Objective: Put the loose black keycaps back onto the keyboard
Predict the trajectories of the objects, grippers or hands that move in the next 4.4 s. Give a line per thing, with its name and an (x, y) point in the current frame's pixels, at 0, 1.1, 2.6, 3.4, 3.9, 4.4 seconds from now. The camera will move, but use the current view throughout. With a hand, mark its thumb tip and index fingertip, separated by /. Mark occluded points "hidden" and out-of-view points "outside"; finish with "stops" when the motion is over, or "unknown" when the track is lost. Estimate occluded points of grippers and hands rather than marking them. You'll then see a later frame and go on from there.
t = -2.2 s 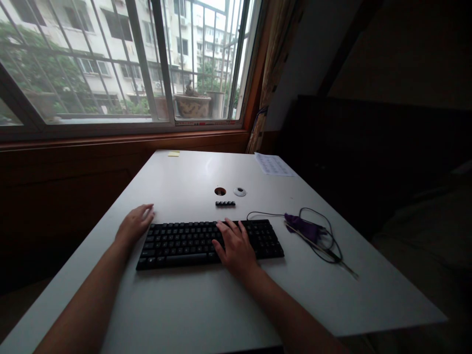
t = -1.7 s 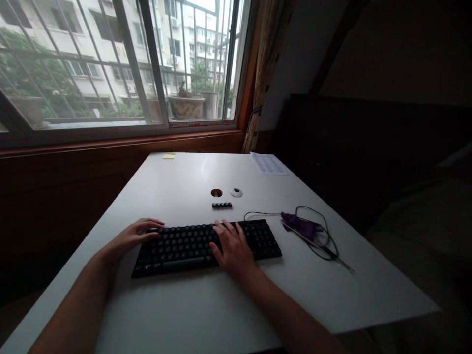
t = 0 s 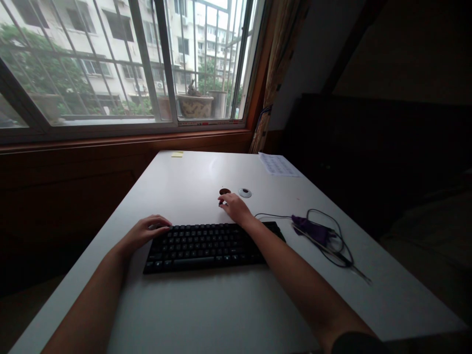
black keycap: (221, 204) (233, 221) (236, 225) hidden hidden hidden
right hand: (222, 206)/(218, 201) (236, 225)/(231, 220) (236, 238)/(235, 218) (220, 253)/(224, 228) stops

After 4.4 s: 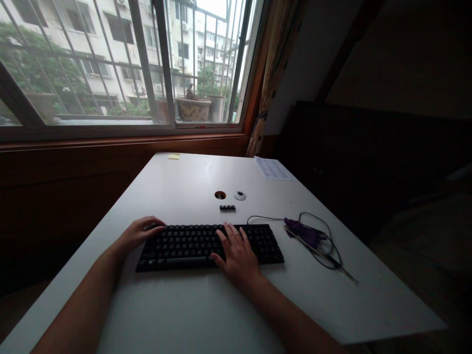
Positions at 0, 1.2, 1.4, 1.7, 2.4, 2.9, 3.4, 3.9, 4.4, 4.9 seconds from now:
right hand: (213, 254)/(217, 232) (214, 252)/(218, 233) (214, 252)/(219, 233) (215, 251)/(218, 232) (214, 247)/(214, 228) (209, 245)/(210, 229) (211, 238)/(208, 227) stops

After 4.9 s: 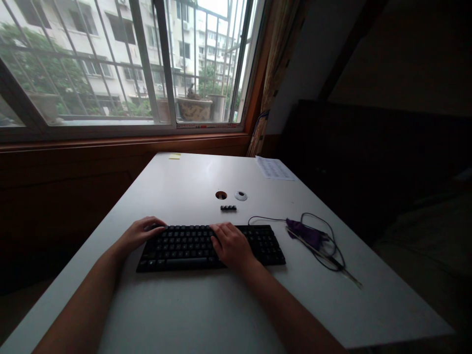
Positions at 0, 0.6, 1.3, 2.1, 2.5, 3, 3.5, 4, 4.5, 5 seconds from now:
black keycap: (223, 208) (223, 208) (223, 208) (227, 213) (233, 226) stops
right hand: (214, 237)/(208, 227) (223, 229)/(216, 219) (225, 209)/(220, 201) (228, 216)/(226, 211) (234, 227)/(232, 226) (234, 228)/(230, 228) (238, 222)/(234, 220) (231, 224)/(234, 227) (232, 224)/(234, 228) (234, 224)/(232, 219)

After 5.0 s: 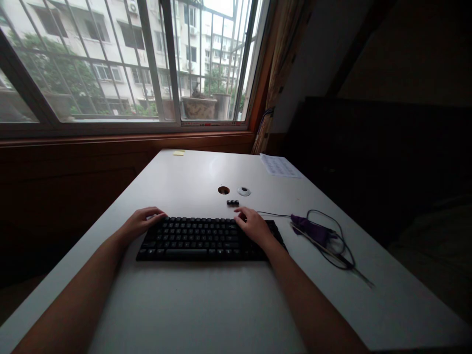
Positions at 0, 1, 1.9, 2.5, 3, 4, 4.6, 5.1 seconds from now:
black keycap: (229, 203) (229, 203) (229, 203) (229, 203) (229, 203) (228, 202) (242, 218) (241, 220)
right hand: (237, 217)/(235, 213) (236, 217)/(234, 212) (256, 207)/(250, 205) (273, 204)/(268, 201) (247, 208)/(245, 205) (229, 206)/(227, 200) (246, 220)/(243, 215) (245, 221)/(241, 214)

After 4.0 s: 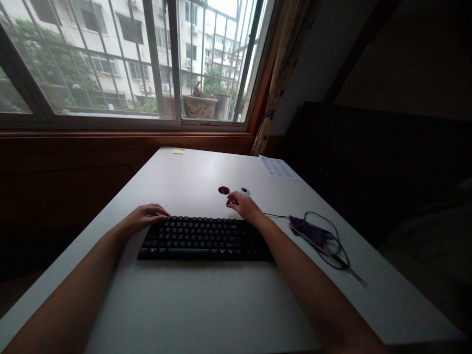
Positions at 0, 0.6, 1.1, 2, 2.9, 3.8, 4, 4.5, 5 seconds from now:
black keycap: (229, 203) (243, 219) stops
right hand: (230, 206)/(228, 200) (247, 221)/(244, 215) (246, 221)/(242, 215) (250, 215)/(245, 213) (243, 219)/(243, 216) stops

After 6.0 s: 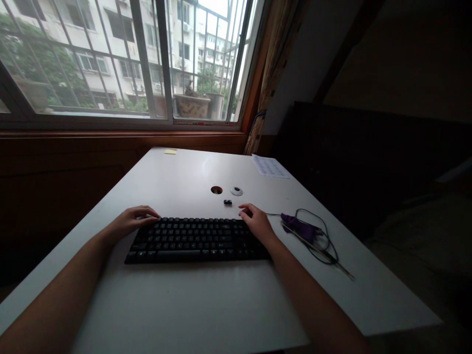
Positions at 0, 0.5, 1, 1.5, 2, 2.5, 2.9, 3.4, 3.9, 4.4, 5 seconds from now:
black keycap: (226, 203) (226, 203) (225, 202) (239, 216) (238, 220) stops
right hand: (242, 213)/(238, 209) (230, 200)/(227, 197) (227, 203)/(221, 194) (242, 217)/(238, 213) (242, 221)/(236, 220) (244, 222)/(235, 220) (245, 218)/(239, 209) (238, 219)/(238, 213) stops

